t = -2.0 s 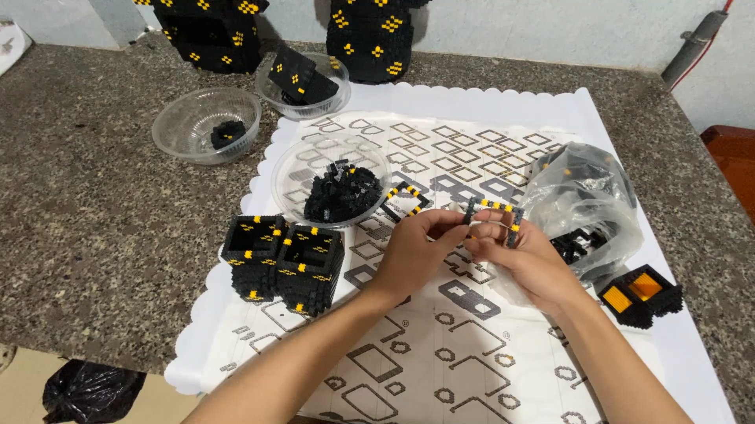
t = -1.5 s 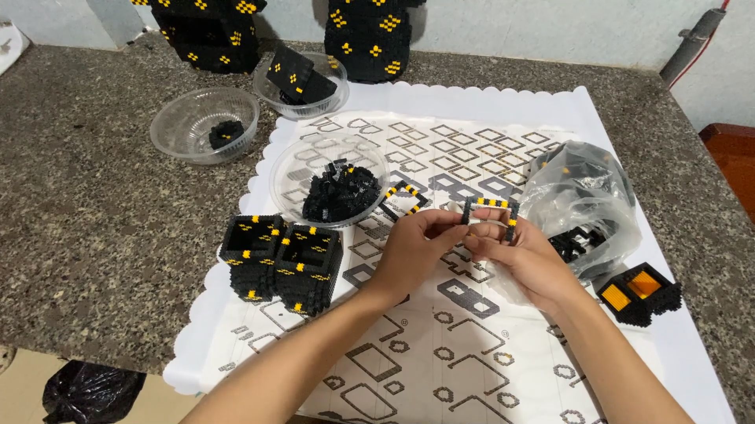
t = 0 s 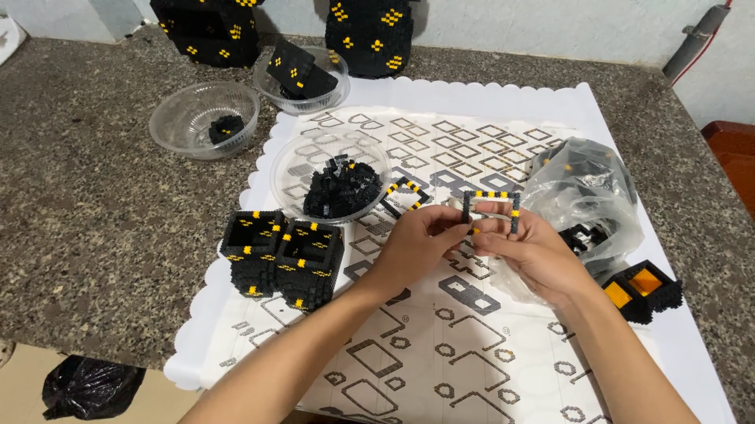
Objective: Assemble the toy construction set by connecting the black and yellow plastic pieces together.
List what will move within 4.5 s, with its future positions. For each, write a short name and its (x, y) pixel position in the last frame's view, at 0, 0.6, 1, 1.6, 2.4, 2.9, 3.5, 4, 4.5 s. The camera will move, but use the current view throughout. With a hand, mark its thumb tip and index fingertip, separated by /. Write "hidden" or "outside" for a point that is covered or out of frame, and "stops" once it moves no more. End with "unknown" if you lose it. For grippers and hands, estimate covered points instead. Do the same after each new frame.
open black and yellow brick frame: (491, 210) (494, 212) (493, 208) (496, 210) (495, 209) (497, 212) (484, 235) (480, 236) (470, 227)
left hand: (466, 228)/(465, 221) (473, 227)/(474, 221) (467, 227)/(474, 219) (469, 228)/(475, 218) (471, 228)/(475, 218) (472, 229)/(472, 218) (445, 227)/(445, 212) (451, 221)/(451, 215) (452, 223)/(447, 221)
right hand: (478, 242)/(477, 210) (475, 247)/(470, 209) (478, 244)/(474, 206) (478, 246)/(475, 207) (480, 243)/(476, 206) (479, 240)/(474, 207) (496, 235)/(491, 225) (494, 261)/(490, 222) (486, 250)/(480, 210)

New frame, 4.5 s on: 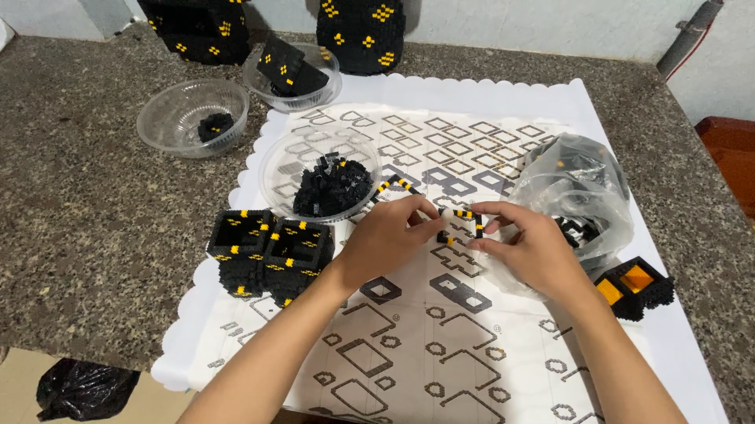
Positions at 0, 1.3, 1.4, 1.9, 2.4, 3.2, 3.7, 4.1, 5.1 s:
clear plastic bag of black bricks: (570, 214) (570, 214) (570, 214) (570, 214) (570, 214) (570, 214) (570, 214) (570, 214) (550, 222)
left hand: (441, 220)/(437, 218) (447, 227)/(459, 210) (448, 221)/(459, 208) (439, 229)/(455, 210) (445, 223)/(459, 205) (439, 235)/(454, 217) (445, 220)/(455, 205) (439, 228)/(451, 216) (422, 229)/(432, 209)
right hand: (477, 246)/(471, 207) (477, 243)/(463, 211) (476, 243)/(462, 211) (473, 241)/(459, 212) (477, 240)/(463, 215) (476, 242)/(460, 212) (476, 243)/(461, 213) (475, 244)/(462, 213) (603, 168)/(586, 190)

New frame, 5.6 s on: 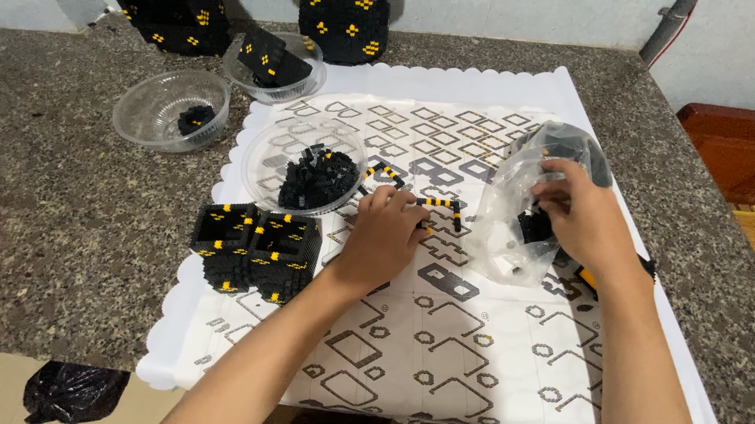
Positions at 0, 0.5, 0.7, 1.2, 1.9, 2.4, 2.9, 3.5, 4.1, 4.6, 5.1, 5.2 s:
open black and yellow brick frame: (440, 213) (443, 216) (446, 213) (454, 193) (457, 183) (459, 192) (457, 193) (428, 149) (407, 137) (423, 158) (456, 188) (468, 195)
clear plastic bag of black bricks: (527, 212) (522, 214) (521, 214) (548, 204) stops
left hand: (424, 230)/(425, 217) (424, 230)/(426, 228) (426, 226)/(428, 225) (429, 213)/(423, 205) (448, 210)/(455, 196) (449, 216)/(450, 205) (448, 220)/(449, 207) (416, 181)/(417, 169) (397, 165)/(393, 148) (412, 181)/(409, 169) (446, 208)/(442, 197) (457, 211)/(455, 205)
right hand: (552, 206)/(542, 168) (544, 213)/(538, 171) (542, 213)/(539, 172) (524, 206)/(517, 174) (451, 229)/(454, 196) (454, 232)/(453, 198) (454, 231)/(450, 197) (468, 221)/(462, 195) (470, 221)/(461, 196) (468, 240)/(452, 203) (464, 213)/(452, 208) (465, 209)/(454, 220)

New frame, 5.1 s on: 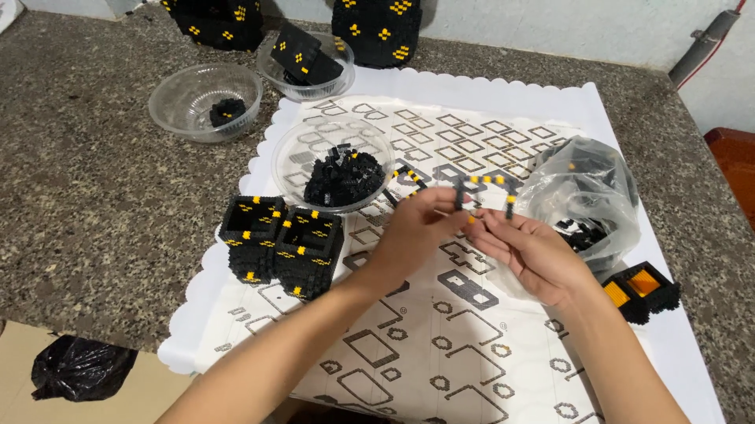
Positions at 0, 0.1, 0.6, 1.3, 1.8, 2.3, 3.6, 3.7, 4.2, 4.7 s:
open black and yellow brick frame: (485, 194) (494, 203) (490, 204) (488, 204) (493, 207) (492, 208) stops
closed square black and yellow brick frame: (408, 181) (408, 181) (408, 181) (408, 181) (408, 181) (422, 196) (417, 187) (418, 189) (407, 193) (407, 193)
left hand: (474, 213)/(469, 203) (486, 217)/(482, 211) (479, 223)/(471, 218) (477, 221)/(465, 208) (446, 205)/(451, 201) (404, 199)/(429, 172) (422, 201)/(417, 196) (426, 202)/(422, 197) (464, 207)/(462, 198) (464, 225)/(464, 208)
right hand: (489, 220)/(475, 214) (490, 216)/(477, 227) (484, 220)/(471, 224) (479, 226)/(472, 218) (501, 203)/(480, 212) (501, 202)/(480, 214) (496, 207)/(477, 218) (493, 209)/(476, 221) (494, 213)/(476, 213) (499, 213)/(480, 211)

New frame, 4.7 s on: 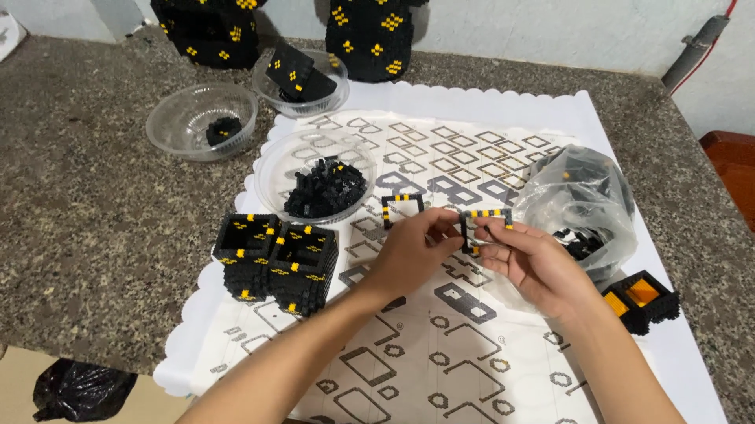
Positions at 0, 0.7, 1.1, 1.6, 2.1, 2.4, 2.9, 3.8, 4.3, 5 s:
open black and yellow brick frame: (485, 225) (486, 233) (495, 236) (502, 237) (497, 237) (494, 238) (484, 244) (474, 250) stops
closed square black and yellow brick frame: (402, 210) (415, 210) (418, 214) (414, 214) (432, 215) (430, 215) (435, 202) (425, 210) (453, 178) (422, 207)
left hand: (459, 239)/(459, 221) (420, 222)/(415, 184) (415, 227)/(404, 174) (401, 232)/(386, 177) (408, 229)/(410, 178) (403, 223)/(413, 181) (423, 228)/(419, 178) (415, 182)/(432, 178) (422, 183)/(426, 173) (402, 207)/(414, 191)
right hand: (494, 226)/(476, 224) (493, 232)/(482, 230) (494, 236)/(491, 227) (507, 234)/(510, 221) (504, 236)/(502, 225) (500, 237)/(495, 227) (490, 247)/(484, 229) (485, 253)/(476, 231) stops

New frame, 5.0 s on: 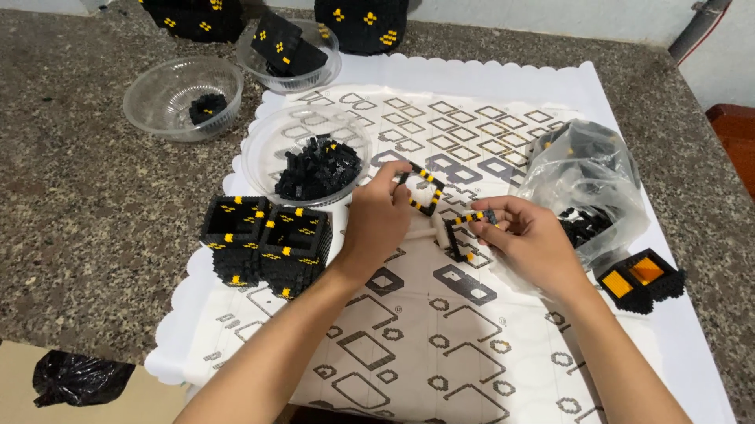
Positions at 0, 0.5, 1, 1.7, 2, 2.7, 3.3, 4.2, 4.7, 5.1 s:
open black and yellow brick frame: (470, 230) (470, 231) (481, 216) (479, 193) (479, 188) (485, 191) (485, 180) stops
left hand: (398, 190)/(410, 172) (402, 194)/(408, 193) (463, 203)/(452, 196) (455, 205)/(455, 203) (453, 199)/(455, 192) (459, 213)/(458, 187) (461, 202)/(455, 186) (459, 204)/(455, 188) (464, 211)/(455, 187) (463, 214)/(453, 190)
right hand: (481, 234)/(475, 214) (481, 232)/(476, 211) (483, 218)/(484, 196) (468, 224)/(471, 194) (468, 230)/(471, 202) (473, 224)/(479, 199) stops

